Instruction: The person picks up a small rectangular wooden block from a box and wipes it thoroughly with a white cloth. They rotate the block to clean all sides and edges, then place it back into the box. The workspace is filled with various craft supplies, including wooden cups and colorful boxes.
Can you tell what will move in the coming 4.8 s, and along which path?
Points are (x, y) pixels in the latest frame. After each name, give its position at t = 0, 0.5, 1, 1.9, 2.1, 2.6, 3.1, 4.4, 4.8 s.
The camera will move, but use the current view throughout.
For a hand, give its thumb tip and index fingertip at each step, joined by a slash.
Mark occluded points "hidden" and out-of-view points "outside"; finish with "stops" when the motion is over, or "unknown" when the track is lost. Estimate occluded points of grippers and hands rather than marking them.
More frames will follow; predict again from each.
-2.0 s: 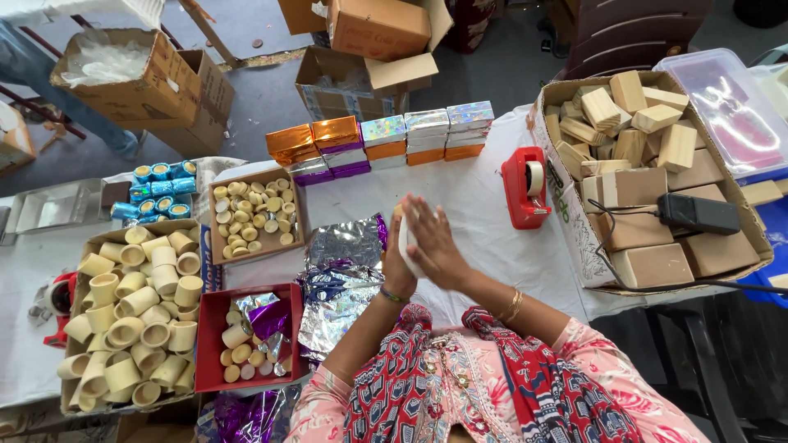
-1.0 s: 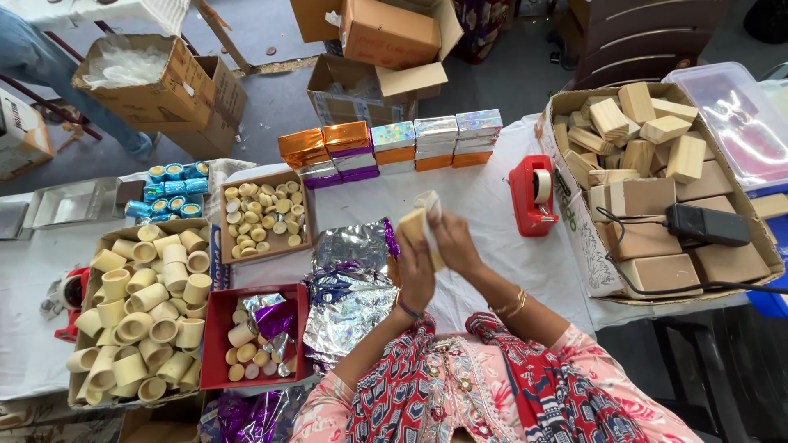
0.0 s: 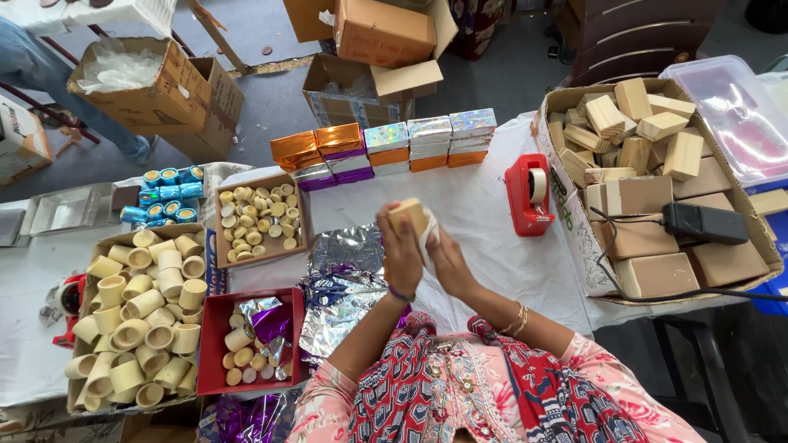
small rectangular wooden block: (411, 221) (406, 221) (427, 245) (425, 248) (401, 219) (406, 212) (402, 207) (411, 229) (408, 230)
small white cloth: (428, 234) (426, 236) (432, 220) (422, 210) (416, 240) (421, 228) (422, 230) (428, 211) (415, 226)
left hand: (407, 219)/(405, 207) (397, 221)/(395, 208) (413, 233)/(414, 221) (410, 230)/(414, 223) (391, 217)/(395, 208) (396, 211)/(398, 203) (390, 206)/(394, 194) (410, 210)/(416, 212) (400, 214)/(405, 214)
right hand: (431, 234)/(421, 213) (427, 237)/(416, 220) (440, 217)/(420, 213) (427, 210)/(411, 209) (416, 239)/(409, 225) (422, 226)/(412, 212) (410, 240)/(418, 222) (428, 197)/(422, 199) (424, 231)/(417, 221)

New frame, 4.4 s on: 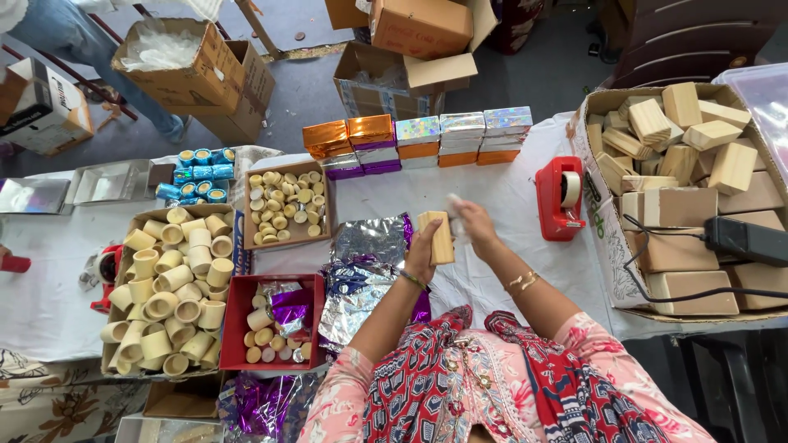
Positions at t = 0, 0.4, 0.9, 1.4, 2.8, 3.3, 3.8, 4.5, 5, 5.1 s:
small rectangular wooden block: (437, 237) (434, 238) (441, 248) (430, 259) (447, 246) (453, 241) (455, 254) (457, 248) (461, 259) (451, 257)
small white cloth: (456, 218) (442, 236) (442, 241) (433, 236) (454, 232) (457, 227) (449, 227) (463, 225) (458, 220) (455, 226)
left hand: (438, 218)/(444, 220) (427, 221)/(431, 220) (424, 225)/(426, 217) (414, 230)/(424, 227) (426, 222)/(443, 223) (440, 216)/(451, 209) (441, 233)/(449, 223) (448, 235)/(446, 221) (451, 238)/(455, 227) (443, 237)/(448, 225)
right hand: (457, 204)/(450, 205) (451, 242)/(445, 231) (451, 246)/(446, 234) (441, 255)/(434, 235) (451, 239)/(455, 231) (460, 236)/(461, 223) (457, 234)/(454, 198) (463, 233)/(463, 194) (466, 224)/(462, 201) (461, 246)/(450, 224)

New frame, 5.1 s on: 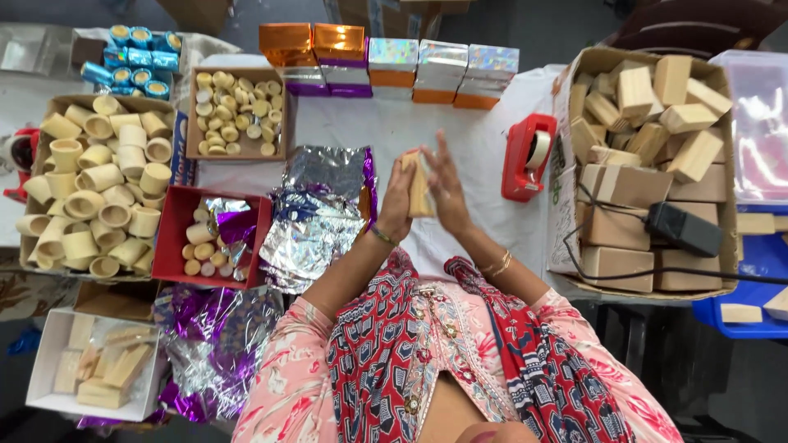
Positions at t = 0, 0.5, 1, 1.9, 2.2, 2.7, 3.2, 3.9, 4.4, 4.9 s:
small rectangular wooden block: (417, 186) (410, 203) (416, 218) (424, 206) (423, 207) (426, 200) (423, 207) (420, 208) (433, 207) (392, 179)
small white cloth: (426, 153) (405, 183) (416, 182) (436, 180) hidden hidden hidden hidden (447, 186) (421, 209)
left hand: (412, 163)/(419, 151) (398, 171)/(415, 162) (405, 186)/(426, 189) (413, 189)/(427, 187) (410, 187)/(424, 183) (413, 190)/(429, 186) (410, 191)/(426, 189) (409, 189)/(421, 191) (420, 185)/(437, 187) (386, 176)/(393, 177)
right hand: (429, 176)/(421, 150) (410, 187)/(400, 163) (416, 195)/(406, 199) (445, 185)/(425, 179) (439, 188)/(423, 181) (431, 204)/(419, 196) (440, 194)/(427, 185) (438, 197)/(424, 184) (456, 190)/(447, 177) (408, 205)/(414, 200)

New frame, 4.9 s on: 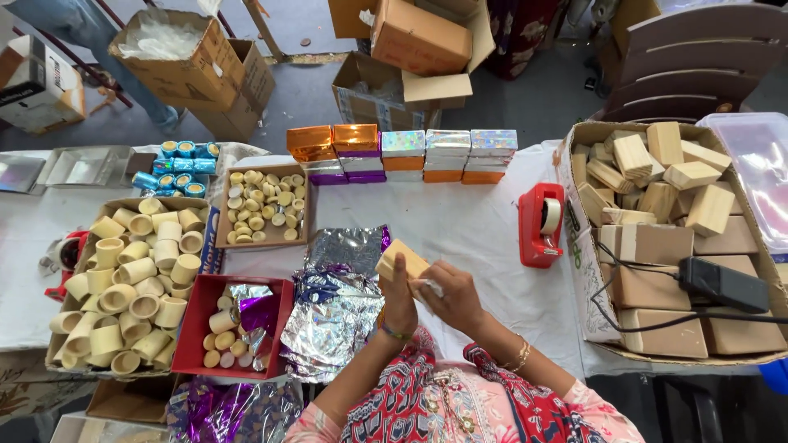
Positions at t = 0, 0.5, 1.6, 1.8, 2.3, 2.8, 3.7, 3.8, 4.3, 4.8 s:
small rectangular wooden block: (405, 263) (437, 312) (436, 298) (429, 282) (414, 265) (430, 277) (437, 284) (420, 256) (418, 253) (413, 249)
small white cloth: (431, 288) (416, 252) (419, 262) (438, 259) (431, 269) (439, 244) (440, 240) (432, 274) stops
left hand: (399, 260)/(407, 262) (416, 277)/(431, 266) (417, 271)/(433, 264) (399, 264)/(416, 259) (407, 259)/(393, 240) (421, 266)/(412, 242) (431, 268)/(426, 247) (417, 258)/(412, 239) (414, 252)/(410, 236) (406, 240)/(401, 226)
right hand: (418, 285)/(424, 281) (425, 265)/(419, 232) (432, 248)/(415, 254) (438, 275)/(433, 258) (425, 287)/(434, 256) (439, 266)/(441, 236) (442, 252)/(450, 223) (430, 272)/(436, 240) (434, 272)/(430, 250) (429, 272)/(423, 254)

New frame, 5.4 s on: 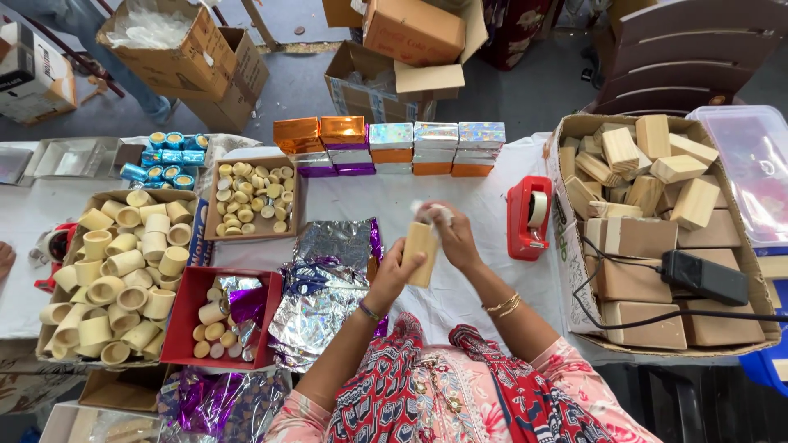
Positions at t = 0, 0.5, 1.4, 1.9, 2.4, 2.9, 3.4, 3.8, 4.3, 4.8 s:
small rectangular wooden block: (420, 253) (416, 249) (401, 241) (396, 242) (399, 249) (424, 264) (429, 267) (423, 258) (420, 262) (417, 255)
small white cloth: (430, 213) (426, 221) (418, 251) (417, 252) (419, 256) (430, 229) (432, 227) (427, 229) (425, 231) (443, 240)
left hand: (430, 261)/(425, 247) (418, 246)/(405, 218) (398, 244)/(385, 218) (390, 240)/(378, 217) (389, 247)/(378, 224) (413, 255)/(406, 233) (422, 256)/(414, 232) (410, 250)/(404, 227) (414, 254)/(409, 234) (403, 248)/(388, 246)
right hand: (434, 210)/(423, 207) (431, 240)/(434, 209) (417, 258)/(421, 226) (416, 265)/(416, 232) (418, 262)/(417, 238) (435, 238)/(427, 216) (435, 232)/(432, 208) (430, 233)/(426, 212) (427, 235)/(424, 214) (437, 241)/(431, 242)

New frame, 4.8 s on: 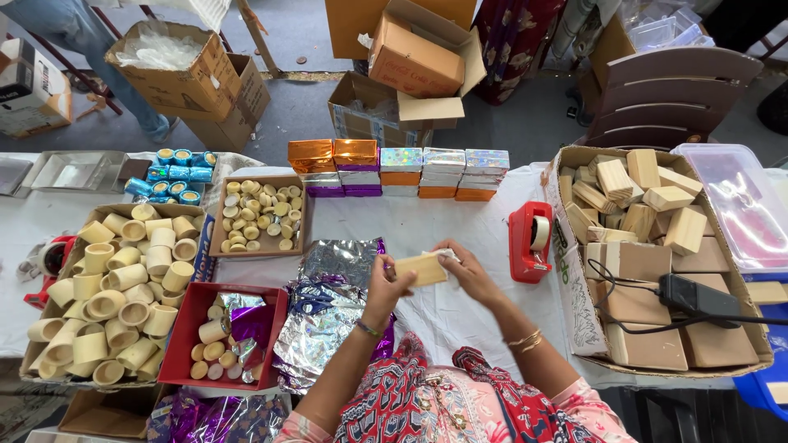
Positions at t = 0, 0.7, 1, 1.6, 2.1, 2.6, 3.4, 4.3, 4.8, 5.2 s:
small rectangular wooden block: (420, 271) (434, 284) (411, 257) (429, 282) (423, 270) (420, 261) (429, 273) (442, 279) (443, 257) (437, 270)
small white cloth: (446, 256) (439, 243) (425, 282) (429, 244) (438, 267) (435, 276) (432, 247) (442, 242) (459, 267) (454, 296)
left hand: (407, 264)/(391, 262) (432, 278)/(412, 251) (407, 257)/(393, 232) (423, 272)/(413, 249) (419, 267)/(416, 246) (417, 261)/(413, 243) (426, 266)/(421, 245) (436, 267)/(431, 245) (463, 320)/(538, 306) unknown
right hand: (440, 256)/(434, 257) (447, 251)/(443, 232) (423, 278)/(422, 251) (430, 254)/(431, 231) (436, 266)/(433, 251) (435, 273)/(429, 255) (438, 250)/(431, 234) (450, 248)/(441, 236) (464, 266)/(451, 262) (454, 276)/(441, 275)

